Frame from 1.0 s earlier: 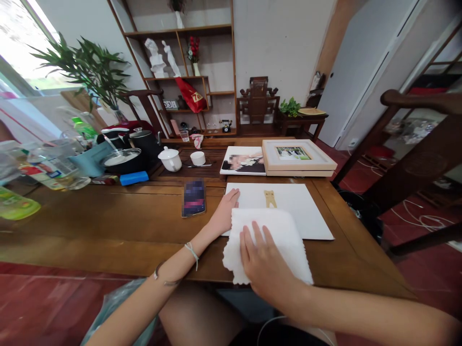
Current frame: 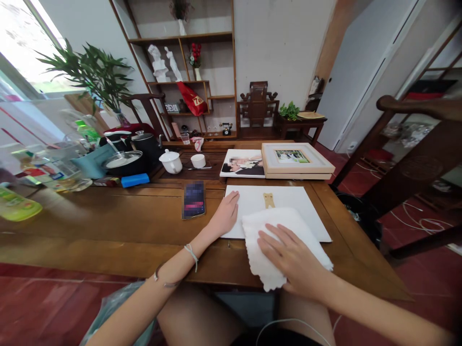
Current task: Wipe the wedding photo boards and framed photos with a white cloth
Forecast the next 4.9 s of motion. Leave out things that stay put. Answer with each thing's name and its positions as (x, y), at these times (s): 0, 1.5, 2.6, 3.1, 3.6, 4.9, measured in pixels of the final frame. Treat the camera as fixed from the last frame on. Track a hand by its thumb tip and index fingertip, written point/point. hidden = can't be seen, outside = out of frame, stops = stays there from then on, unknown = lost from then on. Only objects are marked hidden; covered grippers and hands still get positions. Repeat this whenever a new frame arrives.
white cleaning cloth: (284, 245) (272, 188) (298, 199) (308, 219) (297, 189) (305, 209)
right hand: (279, 274)/(257, 243) (260, 194)/(259, 192) (292, 210)/(281, 194) (309, 246)/(285, 220) (292, 200)/(281, 186) (297, 227)/(279, 203)

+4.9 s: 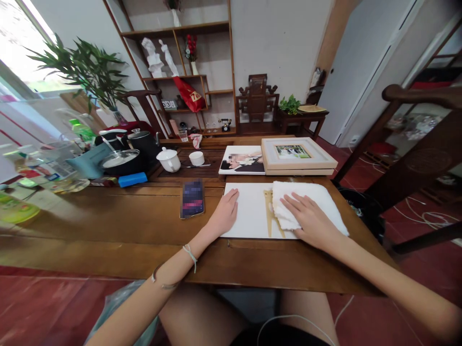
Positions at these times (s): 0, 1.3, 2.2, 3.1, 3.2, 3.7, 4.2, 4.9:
white cleaning cloth: (307, 207) (318, 232) (293, 201) (281, 202) (284, 216) (279, 213) (263, 230) (266, 189)
right hand: (299, 225)/(280, 200) (313, 252)/(285, 221) (281, 217)/(271, 195) (272, 221)/(259, 199) (275, 235)/(259, 211) (269, 232)/(256, 208) (245, 247)/(236, 222) (259, 201)/(250, 191)

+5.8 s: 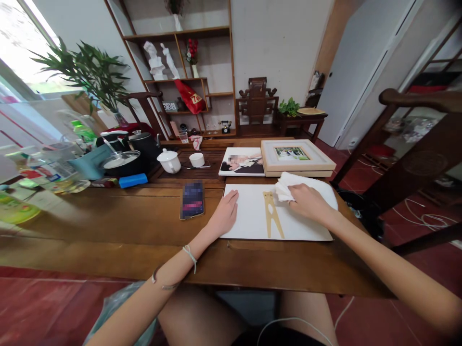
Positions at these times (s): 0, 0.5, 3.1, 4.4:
white cleaning cloth: (306, 191) (261, 195) (265, 217) (295, 239)
right hand: (294, 200)/(290, 197) (251, 208)/(247, 201) (254, 235)/(243, 213) (287, 263)/(266, 234)

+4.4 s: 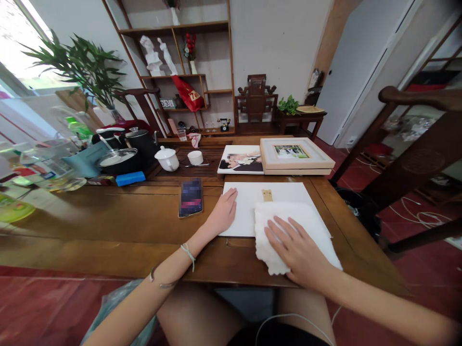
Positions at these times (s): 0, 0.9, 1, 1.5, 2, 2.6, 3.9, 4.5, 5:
white cleaning cloth: (294, 236) (314, 242) (309, 230) (306, 193) (323, 240) (310, 196) (304, 209) (303, 198) (295, 186)
right hand: (285, 260)/(265, 232) (302, 263)/(280, 233) (300, 250)/(280, 224) (296, 204)/(284, 187) (316, 259)/(289, 230) (300, 207)/(289, 189) (294, 223)/(280, 200) (292, 209)/(282, 192) (286, 197)/(277, 184)

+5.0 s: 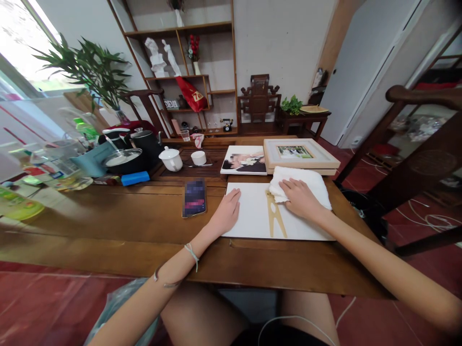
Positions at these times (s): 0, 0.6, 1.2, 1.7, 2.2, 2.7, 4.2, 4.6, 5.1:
white cleaning cloth: (300, 187) (318, 221) (304, 197) (314, 215) (301, 200) (305, 220) (276, 215) (266, 204) (283, 222)
right hand: (290, 198)/(281, 185) (307, 236)/(290, 217) (291, 206)/(284, 195) (301, 228)/(290, 217) (285, 209)/(281, 203) (289, 230)/(278, 213) (273, 235)/(255, 214) (256, 220)/(246, 202) (278, 241)/(259, 221)

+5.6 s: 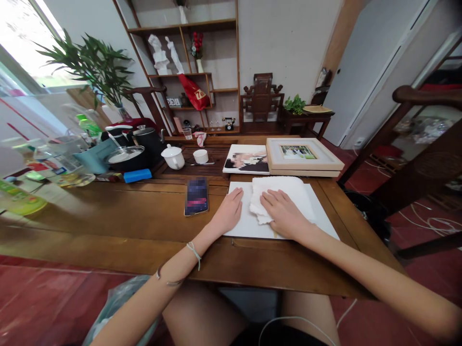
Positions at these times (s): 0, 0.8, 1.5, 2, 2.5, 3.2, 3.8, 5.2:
white cleaning cloth: (282, 200) (267, 186) (282, 182) (316, 225) (305, 188) (312, 206) (275, 220) (272, 204)
right hand: (275, 216)/(261, 200) (254, 191)/(251, 193) (274, 186)/(273, 189) (304, 244)/(288, 225) (281, 193)/(280, 179) (284, 207)/(285, 199) (265, 248)/(243, 220) (258, 223)/(249, 197)

